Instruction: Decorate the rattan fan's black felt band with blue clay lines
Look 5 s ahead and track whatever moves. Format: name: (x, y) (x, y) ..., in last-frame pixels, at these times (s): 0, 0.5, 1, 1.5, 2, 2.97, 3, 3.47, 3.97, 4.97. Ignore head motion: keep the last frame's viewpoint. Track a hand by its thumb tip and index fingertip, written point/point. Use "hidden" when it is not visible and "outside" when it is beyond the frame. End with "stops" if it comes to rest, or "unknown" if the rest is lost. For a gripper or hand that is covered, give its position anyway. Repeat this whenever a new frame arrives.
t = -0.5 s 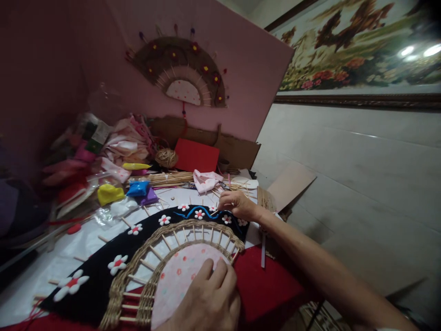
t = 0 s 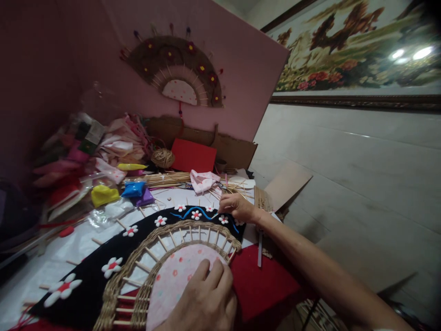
left hand: (236, 291)/(230, 293) (235, 292)/(230, 292) (235, 291)/(230, 292) (237, 291)/(232, 291) (237, 293)/(231, 294) (235, 291)/(231, 290) (236, 291)/(231, 291) (235, 289)/(232, 289) (221, 248)/(232, 249) (211, 212)/(223, 201)
right hand: (222, 210)/(220, 216) (226, 209)/(223, 214) (234, 208)/(229, 212) (243, 215)/(235, 218) (245, 218)/(239, 221) (237, 219)/(235, 223) (238, 218)/(235, 222) (237, 218)/(233, 222) (248, 211)/(245, 214) (236, 208)/(235, 212)

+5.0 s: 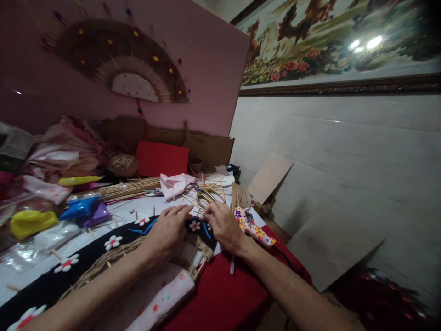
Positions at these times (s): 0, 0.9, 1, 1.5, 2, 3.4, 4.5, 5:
right hand: (206, 214)/(204, 218) (210, 219)/(209, 223) (209, 220)/(208, 224) (210, 222)/(210, 228) (209, 216)/(207, 220) (206, 219)/(205, 221) (208, 221)/(207, 226) (207, 222)/(207, 227)

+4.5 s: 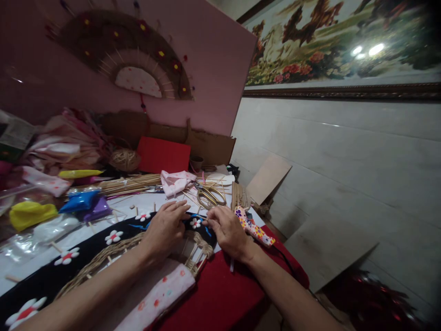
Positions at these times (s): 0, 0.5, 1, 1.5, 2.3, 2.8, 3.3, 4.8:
left hand: (177, 221)/(191, 207) (176, 222)/(192, 209) (176, 222)/(191, 210) (179, 220)/(194, 208) (186, 202)/(181, 203) unknown
right hand: (210, 219)/(209, 224) (209, 220)/(208, 225) (216, 218)/(214, 224) (218, 215)/(215, 220) (223, 207)/(221, 210) (222, 209)/(220, 211) (213, 207)/(208, 211) (203, 196)/(199, 198)

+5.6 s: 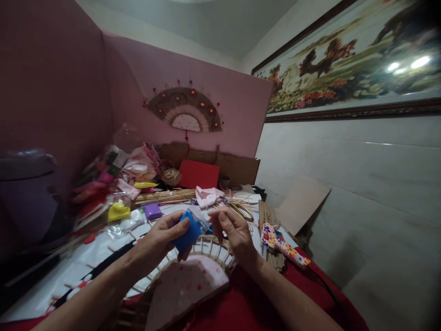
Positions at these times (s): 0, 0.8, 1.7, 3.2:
blue clay in clear plastic bag: (188, 231) (187, 238) (174, 222) (172, 230)
left hand: (192, 219)/(197, 225) (194, 229)/(198, 233) (182, 209)/(182, 207) (183, 216)/(180, 219)
right hand: (219, 215)/(209, 219) (207, 233)/(206, 245) (218, 215)/(213, 218) (191, 225)/(189, 234)

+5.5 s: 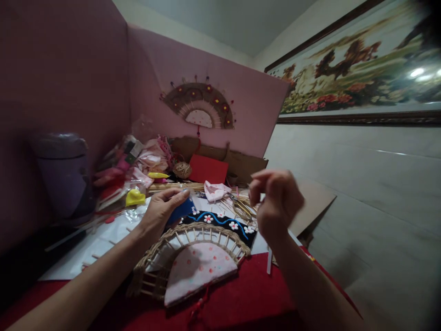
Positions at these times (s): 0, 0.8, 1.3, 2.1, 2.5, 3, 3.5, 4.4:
blue clay in clear plastic bag: (179, 211) (186, 219) (186, 219) (186, 219) (187, 218) (186, 218) (187, 219) (207, 204)
left hand: (190, 192)/(187, 198) (199, 202)/(194, 212) (199, 203)/(194, 212) (199, 202)/(193, 212) (199, 203)/(193, 212) (201, 210)/(193, 212) (202, 211)/(193, 213) (206, 217)/(197, 228)
right hand: (251, 172)/(239, 184) (206, 211)/(204, 217) (205, 212)/(205, 219) (204, 213)/(203, 222) (203, 213)/(203, 222) (203, 213)/(202, 222) (202, 215)/(200, 221) (206, 220)/(203, 226)

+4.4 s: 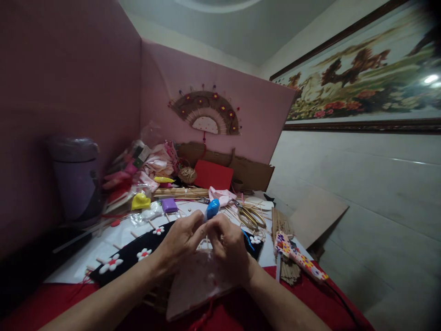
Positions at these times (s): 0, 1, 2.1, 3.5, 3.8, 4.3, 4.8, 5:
blue clay in clear plastic bag: (212, 210) (201, 211) (195, 222) (198, 223) (196, 228) (197, 225) (202, 216) (205, 212)
left hand: (211, 224)/(202, 235) (202, 219)/(196, 232) (204, 211)/(201, 211) (202, 205)/(198, 215) (202, 207)/(200, 216) (203, 205)/(199, 215) (193, 195)/(202, 198) (198, 207)/(203, 192)
right hand: (211, 227)/(208, 233) (213, 228)/(202, 214) (212, 226)/(206, 227) (210, 227)/(203, 218) (207, 228)/(203, 227) (208, 229)/(202, 222) (214, 220)/(213, 217) (217, 217)/(215, 212)

